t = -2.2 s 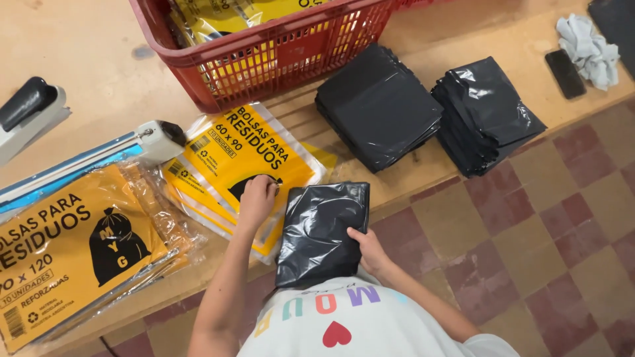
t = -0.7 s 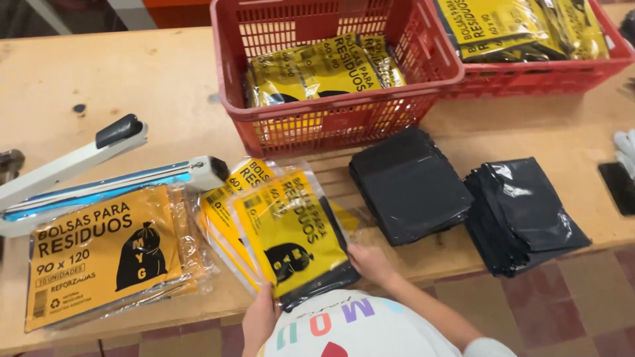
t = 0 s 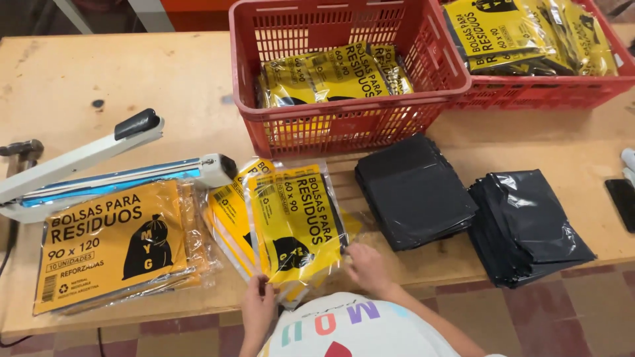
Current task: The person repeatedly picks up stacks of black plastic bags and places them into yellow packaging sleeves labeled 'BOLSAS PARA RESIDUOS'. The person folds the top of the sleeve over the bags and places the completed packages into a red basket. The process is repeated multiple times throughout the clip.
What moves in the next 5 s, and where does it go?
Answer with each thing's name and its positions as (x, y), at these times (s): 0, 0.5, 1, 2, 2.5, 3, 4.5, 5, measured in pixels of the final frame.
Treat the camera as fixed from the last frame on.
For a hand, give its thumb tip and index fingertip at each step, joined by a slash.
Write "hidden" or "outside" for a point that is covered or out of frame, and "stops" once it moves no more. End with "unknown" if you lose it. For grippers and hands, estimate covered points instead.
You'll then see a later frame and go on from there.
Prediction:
yellow 60x90 packaging sleeve: (296, 223) (290, 241) (354, 11) (292, 83) stops
folded black plastic bags: hidden hidden hidden (415, 183) (325, 228) (323, 252) (342, 272) (330, 274)
yellow 60x90 packaging sleeve: hidden (295, 227) (295, 227) (290, 211) (277, 202) (277, 202) (266, 203) (273, 202)
left hand: (270, 282)/(271, 280) (290, 284)/(282, 283) (291, 292)/(287, 294) (304, 246)/(279, 222) (261, 232)/(260, 228) (292, 244)/(296, 238) (297, 236)/(293, 231) (302, 237)/(297, 229)
right hand: (345, 264)/(345, 259) (324, 248)/(312, 238) outside (384, 204)/(389, 196) (316, 258)/(322, 257) (335, 253)/(345, 216) (369, 263)/(369, 265) (351, 261)/(350, 261)

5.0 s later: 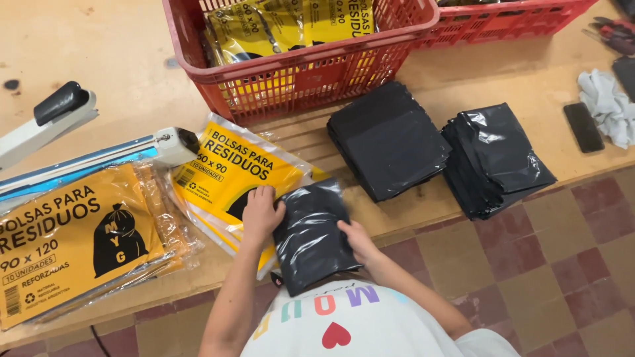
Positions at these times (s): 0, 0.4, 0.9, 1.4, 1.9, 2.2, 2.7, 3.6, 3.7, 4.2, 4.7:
folded black plastic bags: (315, 236) (299, 242) (284, 232) (288, 226) hidden hidden hidden (267, 53) hidden hidden hidden
yellow 60x90 packaging sleeve: (243, 174) (239, 184) (232, 179) (278, 209) (267, 185) (267, 190) (259, 186) (270, 24) outside (241, 34) (241, 34)
yellow 60x90 packaging sleeve: hidden hidden hidden hidden hidden hidden (258, 237) (258, 237) (258, 237) (260, 197) (233, 190)
left hand: (280, 204)/(274, 197) (276, 203)/(279, 202) (238, 236)/(234, 234) (272, 274)/(267, 272) (253, 251)/(248, 246) (257, 253)/(252, 253) (262, 244)/(248, 227) (269, 242)/(264, 238) (272, 239)/(270, 235) (299, 227)/(281, 196) (271, 189)/(256, 182)
right hand: (334, 219)/(333, 220) (300, 207)/(308, 196) (296, 179)/(297, 179) (340, 230)/(340, 236) (328, 201)/(327, 206) (320, 204)/(319, 211) (286, 192)/(280, 202) (273, 12)/(247, 1) outside (341, 160)/(345, 131) (352, 158)/(354, 154)

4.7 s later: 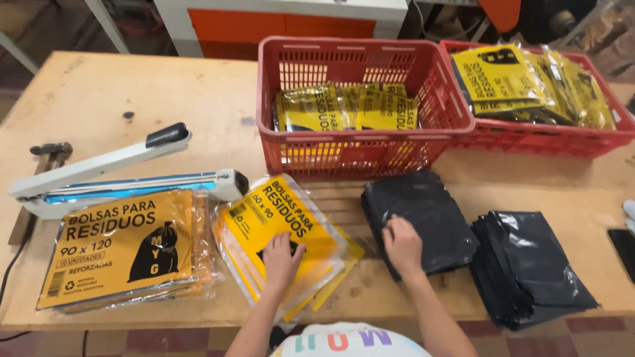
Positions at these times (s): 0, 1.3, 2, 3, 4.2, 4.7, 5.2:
folded black plastic bags: (417, 220) (364, 271) (335, 288) (310, 284) hidden (305, 238) hidden
yellow 60x90 packaging sleeve: (280, 228) (275, 222) (276, 218) (292, 240) (297, 239) (297, 225) (305, 162)
yellow 60x90 packaging sleeve: hidden hidden hidden hidden hidden (306, 269) (284, 237)
left hand: (302, 240)/(289, 231) (299, 274)/(296, 264) (305, 251)/(298, 246) (274, 302)/(271, 304) (281, 291)/(277, 292) (315, 305)/(311, 292) (309, 275)/(291, 249)
right hand: (382, 228)/(385, 225) (392, 254)/(389, 248) (353, 275)/(353, 277) (343, 260)/(345, 267) (323, 293)/(328, 263) (338, 220)/(327, 209) unknown

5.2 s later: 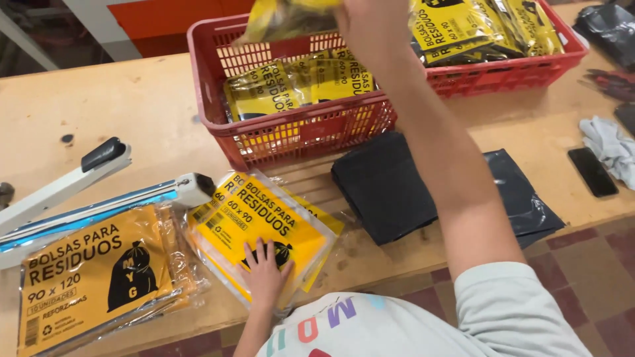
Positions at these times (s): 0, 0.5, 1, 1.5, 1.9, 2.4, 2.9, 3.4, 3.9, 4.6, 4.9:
yellow 60x90 packaging sleeve: (269, 152) (263, 92) stops
folded black plastic bags: hidden (394, 182) (396, 178) (303, 245) (308, 248) (305, 250) (342, 226) (342, 274) (338, 273) (334, 256) (342, 262)
yellow 60x90 packaging sleeve: (262, 230) (263, 226) (263, 220) (244, 218) (244, 218) (244, 218) (251, 222) (253, 217) stops
left hand: (294, 261)/(271, 240) (293, 249)/(269, 231) (298, 247)/(286, 237) (261, 243)/(248, 239) (274, 230)/(262, 229) (271, 227)/(267, 226) (289, 254)/(287, 246) (293, 250)/(285, 241) (283, 238)/(281, 238) (279, 250)/(280, 233) (280, 242)/(279, 245)

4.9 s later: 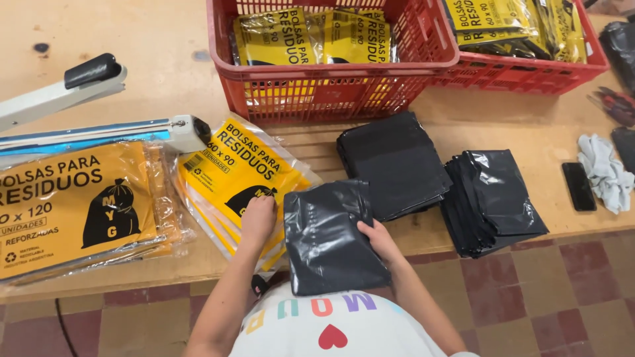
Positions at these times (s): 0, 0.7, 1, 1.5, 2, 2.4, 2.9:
folded black plastic bags: (332, 236) (328, 243) (329, 240) (303, 244) (290, 245) (279, 247) (283, 226)
yellow 60x90 packaging sleeve: (243, 174) (242, 174) (242, 175) (240, 175) (238, 178) (247, 190) (278, 202)
left hand: (273, 207)/(272, 210) (283, 205)/(279, 203) (286, 201)/(282, 200) (283, 195)/(282, 194) (271, 206)/(271, 202) (233, 258)/(231, 246) (239, 243)/(239, 244)
right hand: (357, 222)/(357, 219) (351, 228)/(351, 220) (353, 227)/(353, 219) (311, 225)/(308, 222) (302, 185)/(308, 188) (307, 212)/(310, 213) (338, 204)/(342, 218)

